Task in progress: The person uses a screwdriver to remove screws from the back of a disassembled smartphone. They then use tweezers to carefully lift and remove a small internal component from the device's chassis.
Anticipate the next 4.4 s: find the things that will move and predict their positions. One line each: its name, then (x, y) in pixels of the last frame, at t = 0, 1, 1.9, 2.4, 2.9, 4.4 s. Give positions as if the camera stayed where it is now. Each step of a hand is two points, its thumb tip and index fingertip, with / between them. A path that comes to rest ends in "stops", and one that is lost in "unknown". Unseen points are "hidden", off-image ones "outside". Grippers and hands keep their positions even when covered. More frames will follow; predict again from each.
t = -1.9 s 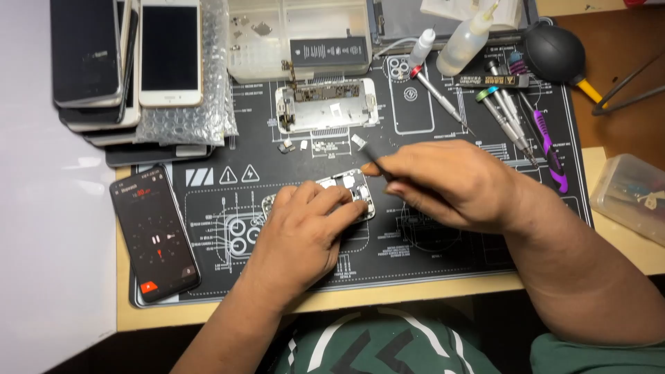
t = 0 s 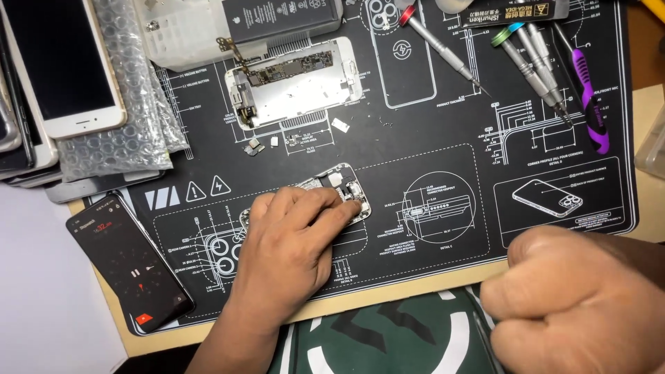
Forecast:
black tweezers: hidden (408, 176) (430, 170) (430, 170) (430, 170) hidden
red-capped silver screwdriver: (442, 50) (442, 50) (438, 42) (466, 38) (446, 51) (397, 143)
right hand: (534, 294)/(562, 289) (435, 184)/(442, 183) (456, 70)/(447, 26) (433, 75)/(429, 60) (423, 79)/(419, 67) (375, 169)/(387, 164)

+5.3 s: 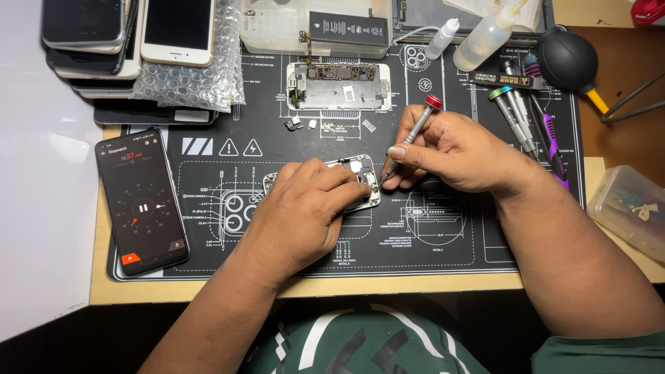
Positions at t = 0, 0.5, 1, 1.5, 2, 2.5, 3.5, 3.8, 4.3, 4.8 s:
red-capped silver screwdriver: (412, 136) (411, 136) (411, 135) (412, 136) (406, 178) (381, 184) (388, 186) (387, 188) (391, 188) (440, 121)
left hand: (337, 205)/(367, 193) (337, 204)/(367, 192) (336, 203)/(367, 191) (338, 203)/(369, 191) (343, 202)/(368, 191) (340, 202)/(364, 190) (342, 201)/(371, 188) (339, 202)/(371, 187) (338, 202)/(374, 185) (331, 180)/(341, 167)
right hand: (392, 152)/(401, 153) (392, 154)/(399, 152) (391, 154)/(398, 154) (391, 154)/(399, 154) (391, 194)/(389, 179) (388, 193)/(376, 151) (389, 192)/(384, 165) (392, 194)/(383, 167) (395, 187)/(385, 169) (434, 144)/(458, 64)

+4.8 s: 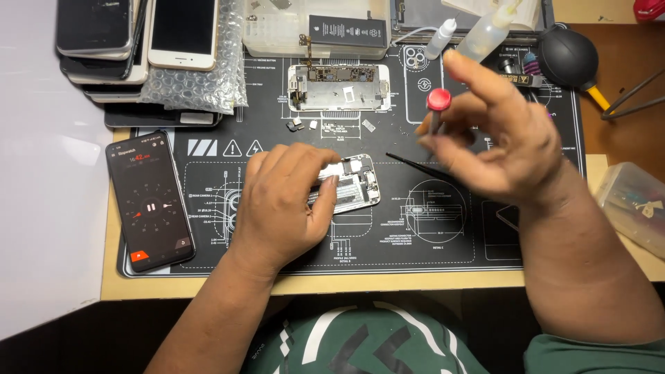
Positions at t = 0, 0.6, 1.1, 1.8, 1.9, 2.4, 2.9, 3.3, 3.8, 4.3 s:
red-capped silver screwdriver: (435, 119) (472, 109) (467, 106) (467, 100) (467, 103) (466, 107) (463, 108) (464, 107) (464, 106) hidden
open silver phone chassis: (326, 187) (328, 184) (328, 184) (326, 185) (328, 186) (327, 188) (327, 188) (327, 188) (328, 194) (340, 211)
left hand: (329, 180)/(339, 166) (352, 198)/(355, 196) (344, 188)/(343, 180) (338, 220)/(319, 132) (337, 219)/(322, 134) (250, 150)/(266, 122) (259, 170)/(290, 143) (286, 164)/(292, 145) (334, 231)/(316, 173) (340, 245)/(330, 181)
right hand: (430, 142)/(452, 63) (476, 128)/(469, 80) (472, 120)/(465, 77) (472, 120)/(460, 77) (473, 121)/(458, 80) (476, 120)/(459, 89) (472, 120)/(454, 91) (472, 120)/(453, 90) (471, 119)/(460, 92) (418, 140)/(409, 130)

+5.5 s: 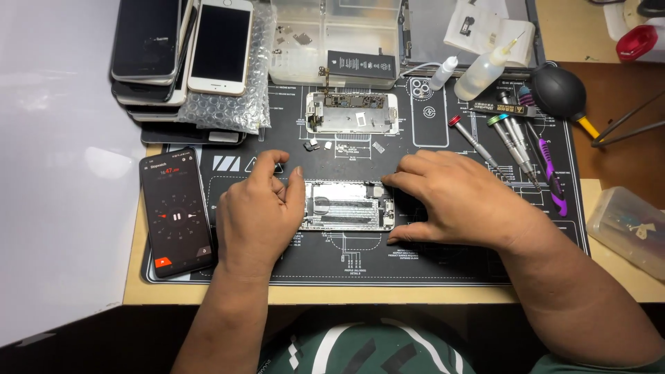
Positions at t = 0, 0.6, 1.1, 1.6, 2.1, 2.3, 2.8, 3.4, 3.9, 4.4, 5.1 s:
phone logic board: (352, 101) (352, 101) (352, 101) (352, 101) (352, 101) (352, 101) (341, 106) (356, 86) (356, 168) (353, 180) (344, 194)
left hand: (294, 173)/(288, 164) (291, 168)/(298, 167) (293, 171)/(304, 165) (290, 166)/(306, 163) (284, 168)/(297, 174) (283, 169)/(297, 174) (285, 169)/(298, 175) (281, 167)/(290, 172) (283, 177)/(288, 179) (323, 221)/(313, 205) (326, 229)/(324, 212)
right hand: (391, 240)/(397, 187) (386, 236)/(401, 196) (438, 131)/(434, 126) (424, 137)/(420, 131) (397, 106)/(395, 88) (392, 95)/(389, 79) (377, 103)/(369, 91) (378, 99)/(383, 92) (380, 183)/(383, 185) (374, 200)/(374, 197) (365, 210)/(358, 207)

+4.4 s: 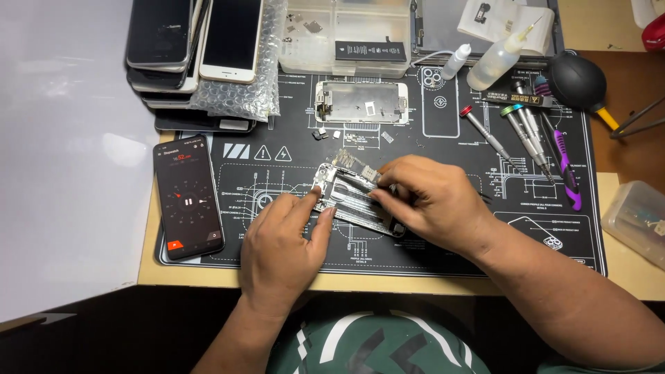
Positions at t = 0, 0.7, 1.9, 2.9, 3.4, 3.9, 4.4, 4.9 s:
black tweezers: (485, 197) (485, 197) (485, 197) (485, 197) (485, 197) (485, 197) (430, 176) (425, 168)
open silver phone chassis: (361, 199) (355, 199) (356, 199) (355, 198) (359, 201) (361, 203) (343, 194) (342, 193)
phone logic board: (359, 169) (350, 183) (351, 180) (351, 181) (357, 183) (369, 187) (349, 177) (348, 175)
left hand: (329, 210)/(319, 193) (332, 217)/(330, 200) (333, 219)/(329, 196) (332, 218)/(328, 195) (333, 218)/(328, 194) (357, 240)/(364, 178) (354, 220)/(347, 162) (351, 221)/(345, 176)
right hand: (380, 189)/(379, 187) (370, 199)/(364, 196) (373, 207)/(366, 190) (372, 198)/(367, 182) (414, 195)/(390, 185) (447, 157)/(438, 151) (446, 189)/(460, 177) (411, 178)/(410, 161)

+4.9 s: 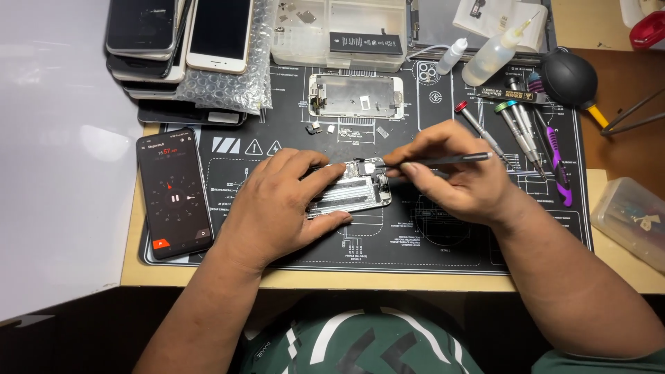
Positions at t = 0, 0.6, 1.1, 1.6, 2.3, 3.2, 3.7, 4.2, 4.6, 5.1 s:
black tweezers: (436, 161) (411, 173) (411, 169) (420, 164) (444, 152) hidden hidden hidden hidden hidden
right hand: (409, 173)/(409, 156) (384, 187)/(380, 172) (388, 178)/(381, 170) (395, 171)/(388, 162) (420, 154)/(403, 151) (405, 166)/(384, 149) (382, 178)/(360, 164) (371, 176)/(360, 164) (368, 180)/(358, 169) (383, 185)/(357, 166)

